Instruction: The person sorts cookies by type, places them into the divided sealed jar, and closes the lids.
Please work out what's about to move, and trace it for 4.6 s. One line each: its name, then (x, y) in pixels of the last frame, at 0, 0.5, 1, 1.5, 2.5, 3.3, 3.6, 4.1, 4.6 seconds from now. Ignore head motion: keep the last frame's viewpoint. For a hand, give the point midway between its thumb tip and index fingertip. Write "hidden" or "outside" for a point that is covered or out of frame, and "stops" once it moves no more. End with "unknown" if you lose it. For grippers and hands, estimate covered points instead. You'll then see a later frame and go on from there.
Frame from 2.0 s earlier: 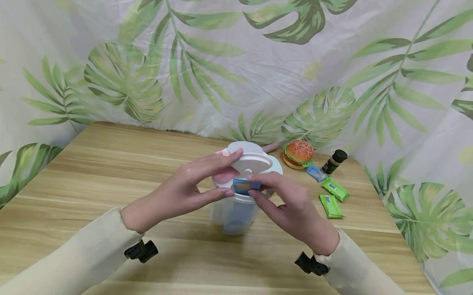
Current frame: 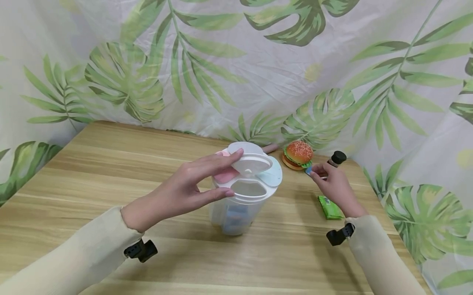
blue cookie packet: (310, 170) (313, 172) (310, 175) (307, 177) (308, 182) (311, 172) (308, 166) (307, 156) hidden
right hand: (301, 170) (304, 172) (301, 176) (298, 178) (299, 179) (303, 169) (299, 163) (297, 154) (292, 156)

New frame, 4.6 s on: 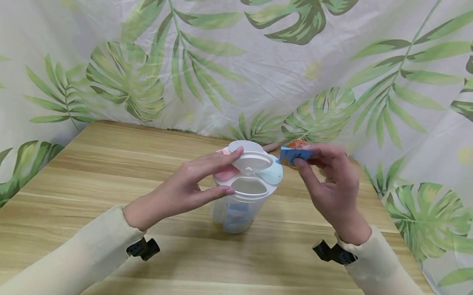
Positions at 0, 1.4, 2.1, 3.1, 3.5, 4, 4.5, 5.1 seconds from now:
blue cookie packet: (295, 157) (247, 185) hidden hidden hidden hidden hidden hidden
left hand: (228, 173) (228, 173) (229, 173) (230, 173) (233, 169) (235, 171) (233, 184) (234, 187)
right hand: (292, 155) (240, 185) (239, 188) (258, 161) (259, 163) (259, 174) (257, 192) (255, 196)

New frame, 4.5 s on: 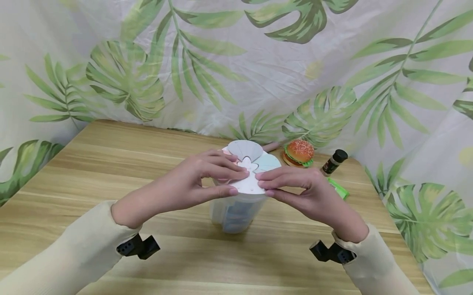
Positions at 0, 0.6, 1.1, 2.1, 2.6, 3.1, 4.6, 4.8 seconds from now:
clear divided jar with pastel flip lids: (242, 188) (242, 188) (242, 188) (243, 186) (240, 182) stops
left hand: (233, 184) (233, 187) (231, 187) (202, 203) (201, 178) (203, 157) (214, 151) (226, 175)

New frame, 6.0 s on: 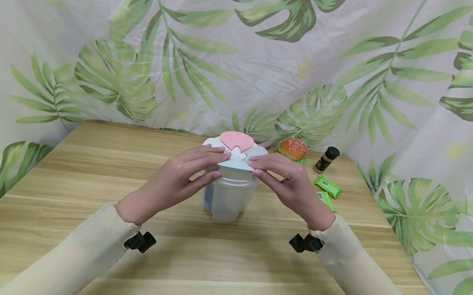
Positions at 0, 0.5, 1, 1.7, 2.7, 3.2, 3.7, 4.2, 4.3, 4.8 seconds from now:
right hand: (243, 171) (246, 160) (246, 154) (281, 172) (309, 198) (315, 197) (316, 200) stops

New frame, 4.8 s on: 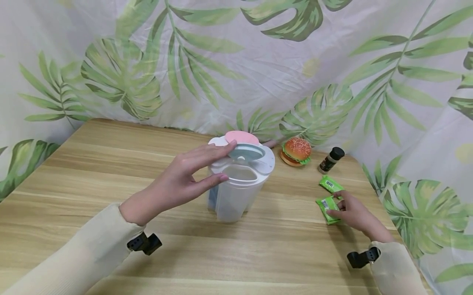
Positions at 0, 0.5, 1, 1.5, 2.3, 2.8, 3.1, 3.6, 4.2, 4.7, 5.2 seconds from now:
green cookie packet: (329, 210) (320, 205) (295, 188) (291, 171) (252, 162) (239, 170) (234, 174) (233, 174) (229, 208) stops
right hand: (320, 202) (307, 195) (287, 181) (288, 161) (254, 158) (237, 169) (236, 180) (236, 180) (236, 181) (250, 177) (296, 176)

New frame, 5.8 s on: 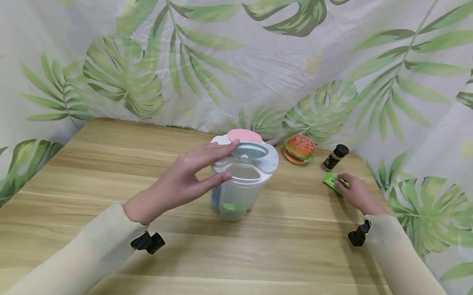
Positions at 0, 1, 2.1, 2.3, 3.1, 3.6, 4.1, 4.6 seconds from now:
green cookie packet: (334, 184) (336, 188) (341, 185) (339, 183) (312, 165) (290, 158) (244, 169) (246, 169)
right hand: (324, 179) (327, 182) (332, 178) (328, 175) (305, 157) (288, 150) (254, 165) (254, 169)

